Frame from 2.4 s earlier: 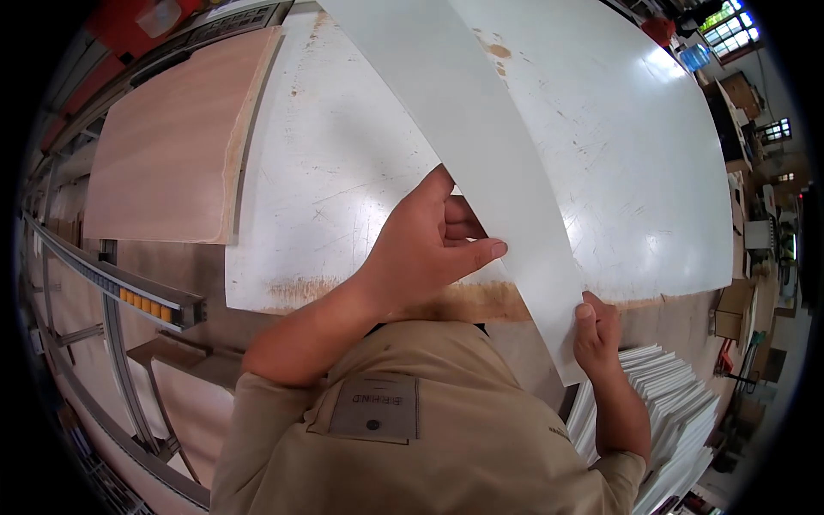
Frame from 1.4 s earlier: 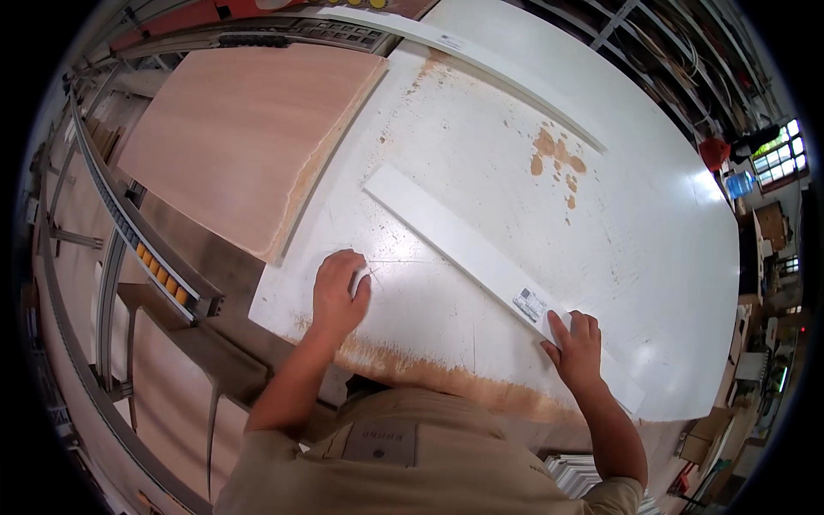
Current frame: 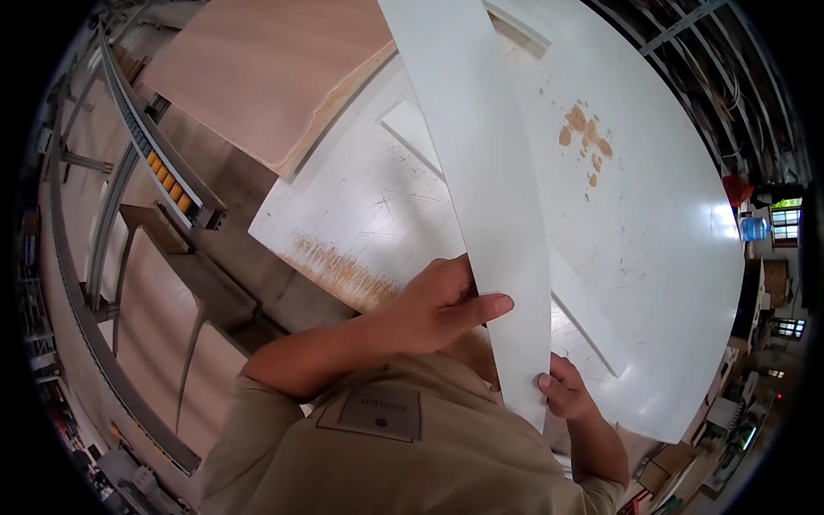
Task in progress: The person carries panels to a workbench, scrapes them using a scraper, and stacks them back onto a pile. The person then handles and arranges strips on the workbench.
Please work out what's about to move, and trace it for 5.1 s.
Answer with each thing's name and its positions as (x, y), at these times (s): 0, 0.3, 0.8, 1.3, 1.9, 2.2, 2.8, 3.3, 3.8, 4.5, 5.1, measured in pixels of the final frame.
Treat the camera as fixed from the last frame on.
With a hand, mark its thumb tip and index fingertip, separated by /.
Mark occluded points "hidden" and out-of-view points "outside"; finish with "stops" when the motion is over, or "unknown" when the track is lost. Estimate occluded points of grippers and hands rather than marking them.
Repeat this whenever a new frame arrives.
long white panel strip: (489, 193) (448, 231) (326, 238) (324, 208) (348, 246) (418, 283) (460, 283) (465, 234) (694, 299) (693, 336) (693, 336)
long white panel strip: (515, 21) (515, 21) (515, 21) (515, 21) (515, 21) (515, 21) (515, 21) (515, 21) (515, 21) (515, 21) (590, 15)
left hand: (506, 296)/(510, 278) (467, 293)/(474, 251) (428, 170)/(390, 116) (363, 109)/(333, 89) (368, 128)/(350, 98) (421, 178)/(402, 142) (441, 192)/(416, 154) (415, 167)/(428, 153) (430, 216)/(431, 222) (426, 219)/(427, 219) (422, 219)/(424, 215)
right hand: (542, 377)/(513, 364) (527, 383)/(503, 377) (489, 394)/(494, 373) (506, 371)/(497, 361) (512, 358)/(484, 352) (500, 365)/(484, 355) (514, 354)/(506, 375) (520, 353)/(485, 348) (678, 310)/(691, 294) (657, 187)/(672, 168) (655, 197)/(657, 176)

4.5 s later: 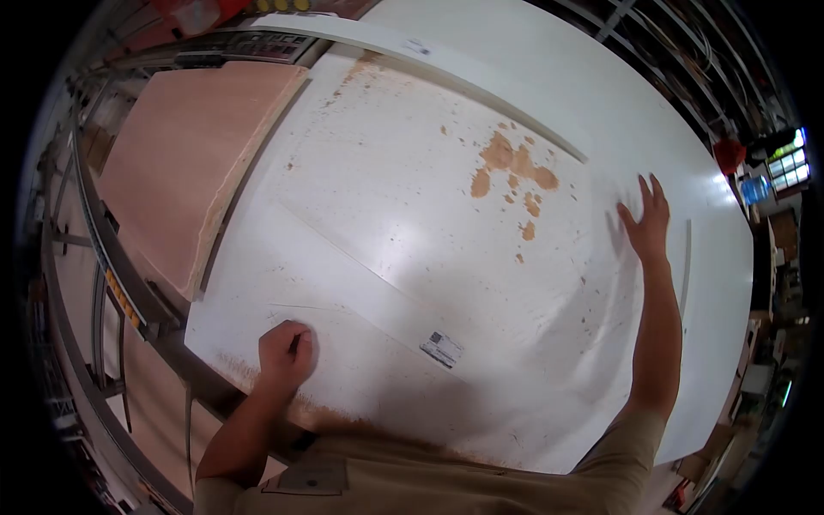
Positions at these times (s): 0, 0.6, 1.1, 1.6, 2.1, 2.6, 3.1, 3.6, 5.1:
long white panel strip: (425, 51) (394, 93) (209, 399) (146, 419) (138, 447) (119, 463) (129, 466) (490, 389) (631, 486)
long white panel strip: hidden hidden (180, 149) (180, 149) (180, 149) (180, 149) (180, 149) (180, 149) (306, 48)
small metal scraper blade: (295, 344) (283, 345) hidden hidden hidden hidden hidden hidden (265, 347)
left hand: (306, 334)/(306, 333) (298, 337)/(297, 333) (262, 399)/(273, 364) (171, 429)/(200, 427) (160, 475)/(191, 477) (102, 449)/(109, 432) unknown
right hand: (626, 210)/(643, 180) (606, 254)/(607, 219) (434, 501)/(428, 478) (426, 508)/(424, 489) (416, 509)/(413, 485) outside/(410, 487) (433, 513)/(433, 477) outside/(529, 484) (526, 111)/(497, 68)

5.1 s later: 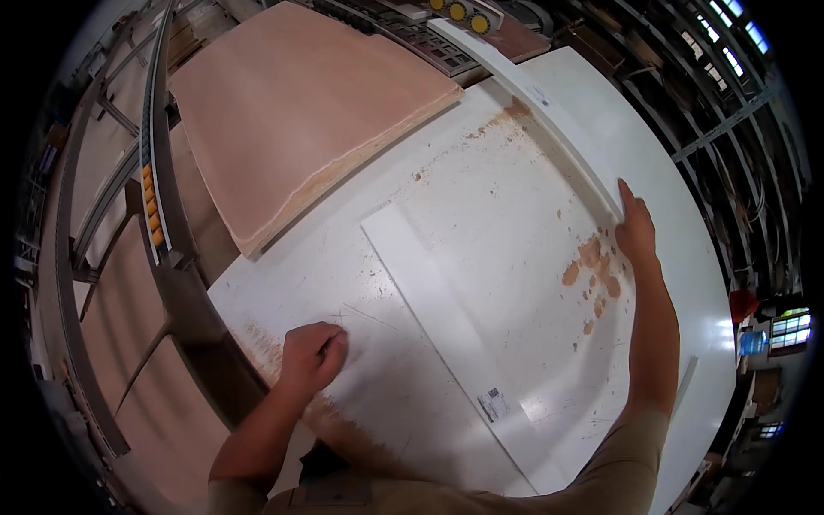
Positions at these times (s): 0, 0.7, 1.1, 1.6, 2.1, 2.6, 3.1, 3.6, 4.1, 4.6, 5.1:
long white panel strip: (547, 103) (437, 438) (338, 489) (338, 488) (341, 486) (375, 503) (513, 406) (501, 392) stops
long white panel strip: hidden hidden (323, 444) (323, 444) (323, 444) (323, 444) (323, 444) (323, 444) (467, 44) (457, 161) hidden
small metal scraper blade: (324, 346) hidden hidden hidden hidden hidden (274, 350) (268, 349) (263, 348) (257, 347) hidden
left hand: (340, 336)/(340, 337) (398, 474)/(413, 458) (293, 508)/(329, 497) (277, 483)/(318, 472) (300, 510)/(326, 498) outside/(351, 512) (284, 353)/(287, 341) (265, 341)/(266, 336) (261, 334)/(266, 332) (263, 339)/(261, 334) (250, 444)/(276, 407)
right hand: (627, 228)/(622, 183) outside outside outside outside outside (493, 496)/(521, 479) (534, 405)/(546, 378) (547, 131)/(548, 92) (598, 365)/(611, 320) outside

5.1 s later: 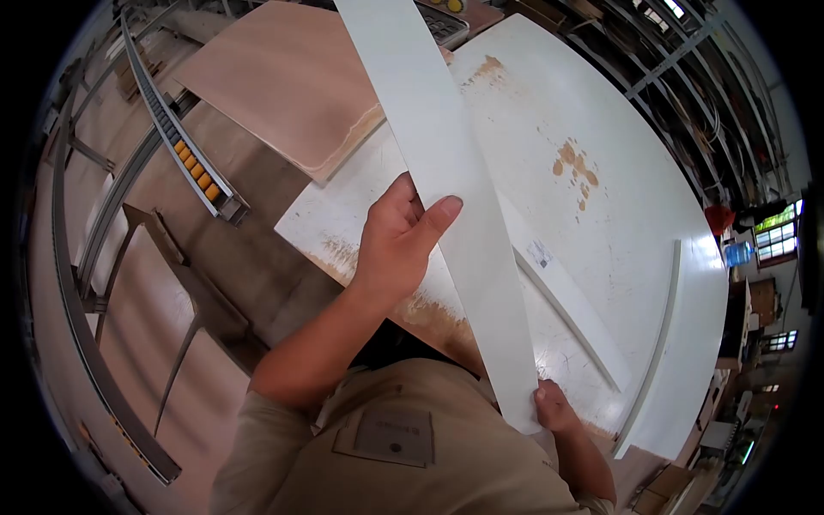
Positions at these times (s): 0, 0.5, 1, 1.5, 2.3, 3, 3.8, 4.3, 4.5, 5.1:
long white panel strip: (463, 200) (500, 241) (517, 233) (632, 277) (686, 326) (676, 365) stops
long white panel strip: hidden hidden hidden hidden (480, 37) (480, 37) (531, 109) (460, 206) (462, 228) (411, 245)
left hand: (453, 198)/(457, 179) (466, 239)/(480, 211) (507, 307)/(504, 278) (512, 337)/(521, 318) (401, 255)/(404, 248) (396, 251)/(402, 244) (396, 255)/(398, 248) (483, 246)/(484, 221) (475, 287)/(483, 260) (446, 270)/(431, 236)
right hand: (537, 389)/(509, 384) (538, 377)/(527, 387) (542, 349)/(525, 368) (593, 384)/(608, 350) (662, 350)/(676, 346) (541, 86)/(544, 59) (618, 248)/(614, 221) (544, 402)/(531, 396) (534, 397)/(517, 397) (519, 420)/(506, 420)

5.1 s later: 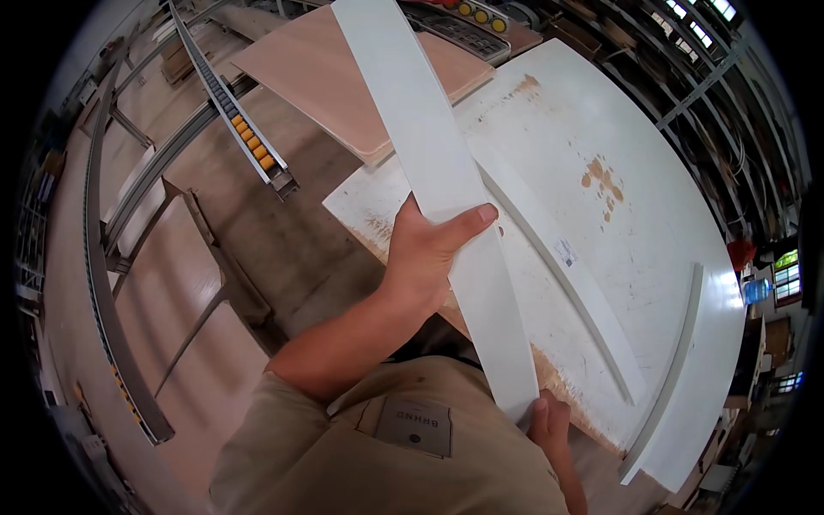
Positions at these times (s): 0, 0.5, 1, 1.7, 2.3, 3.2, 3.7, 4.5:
long white panel strip: (457, 206) (478, 234) (486, 301) (707, 350) (696, 353) hidden hidden (693, 363)
long white panel strip: hidden hidden hidden hidden (538, 65) (538, 65) (491, 36) (515, 164)
left hand: (490, 207)/(477, 189) (465, 204)/(493, 216) (375, 132)/(407, 159) (426, 211)/(425, 214) (426, 211)/(423, 215) (439, 223)/(436, 221) (440, 242)/(437, 234) (504, 136)/(510, 136)
right hand: (539, 398)/(524, 404) (514, 401)/(501, 372) (545, 434)/(540, 398) (686, 388)/(703, 377) (675, 379)/(692, 373) (610, 145)/(610, 118) (555, 88)/(547, 64) (546, 376)/(531, 367)

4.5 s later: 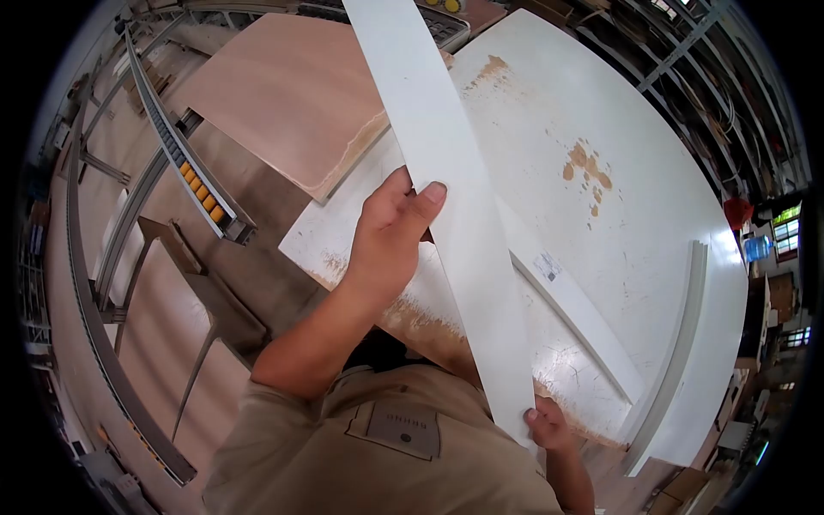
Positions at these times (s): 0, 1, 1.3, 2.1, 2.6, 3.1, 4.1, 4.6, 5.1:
long white panel strip: (461, 212) (571, 306) (703, 309) (706, 352) (706, 352) (706, 352) (706, 352) hidden hidden
long white panel strip: hidden hidden hidden hidden hidden hidden (421, 16) (421, 16) (386, 19)
small metal scraper blade: hidden hidden (465, 308) hidden hidden hidden hidden (446, 305) hidden
left hand: (438, 187)/(452, 175) (521, 316)/(530, 312) (468, 300)/(470, 295) (457, 298)/(459, 297) unknown
right hand: (525, 412)/(511, 400) (569, 414)/(550, 374) (667, 387)/(688, 367) (678, 370)/(696, 361) unknown

